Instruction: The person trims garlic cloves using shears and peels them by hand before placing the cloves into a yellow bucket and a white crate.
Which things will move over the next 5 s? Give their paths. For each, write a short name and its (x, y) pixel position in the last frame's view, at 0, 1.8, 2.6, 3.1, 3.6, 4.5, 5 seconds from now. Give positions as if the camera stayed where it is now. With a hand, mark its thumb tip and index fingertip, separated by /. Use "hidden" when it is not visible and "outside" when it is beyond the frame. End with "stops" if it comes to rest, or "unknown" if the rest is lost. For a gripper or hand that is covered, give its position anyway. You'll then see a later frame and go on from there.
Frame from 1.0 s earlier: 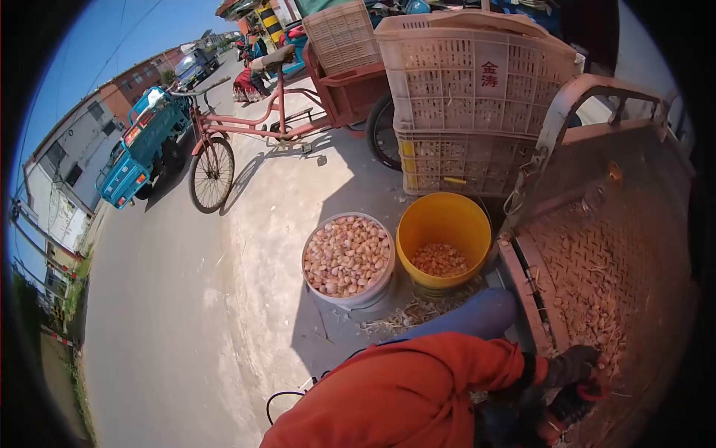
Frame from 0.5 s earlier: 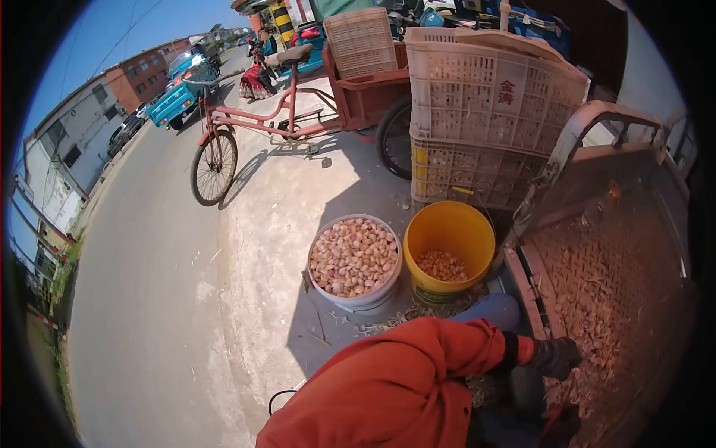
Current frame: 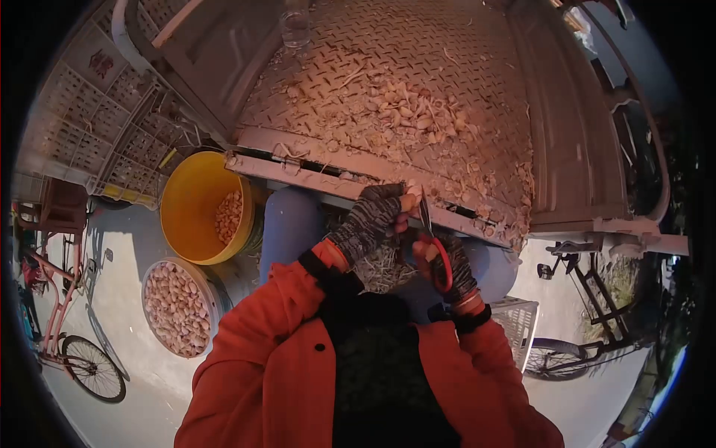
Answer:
red-handled shears: (433, 242) hidden hidden hidden hidden (460, 276) (480, 165)
left hand: (414, 197)/(413, 202) (400, 178)/(398, 174) (364, 221)/(361, 206) (529, 230)/(536, 219) (584, 327)/(589, 306) (435, 160)/(444, 148) (451, 134)/(454, 116)
right hand: (419, 249)/(420, 246) (427, 132)/(431, 128) (391, 257)/(387, 249) (376, 326)/(373, 312) (335, 310)/(332, 299) (459, 273)/(452, 268) (481, 169)/(485, 161)

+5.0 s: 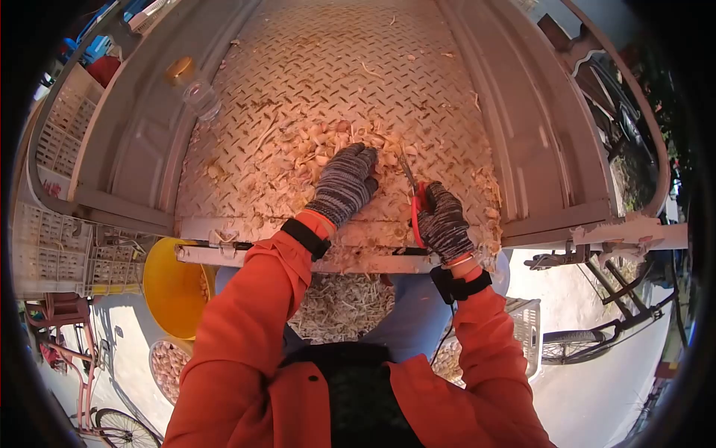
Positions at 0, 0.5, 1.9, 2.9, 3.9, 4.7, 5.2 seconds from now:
red-handled shears: (415, 198) (417, 254) (382, 182) (380, 154) (391, 323) (414, 243) (423, 207)
small handful of garlic cloves: hidden (376, 215) (362, 176) (331, 186) (306, 298) hidden hidden
left hand: (373, 173)/(372, 150) (372, 230)/(377, 211) (371, 181)/(371, 173) (334, 182)/(339, 192) (303, 293)/(313, 301) (537, 428)/(560, 423) (343, 175)/(333, 165)
right hand: (417, 204)/(421, 192) (418, 264)/(430, 252) (383, 195)/(389, 176) (384, 163)/(390, 149) (390, 330)/(381, 322) (401, 339)/(397, 333) (417, 216)/(423, 199)

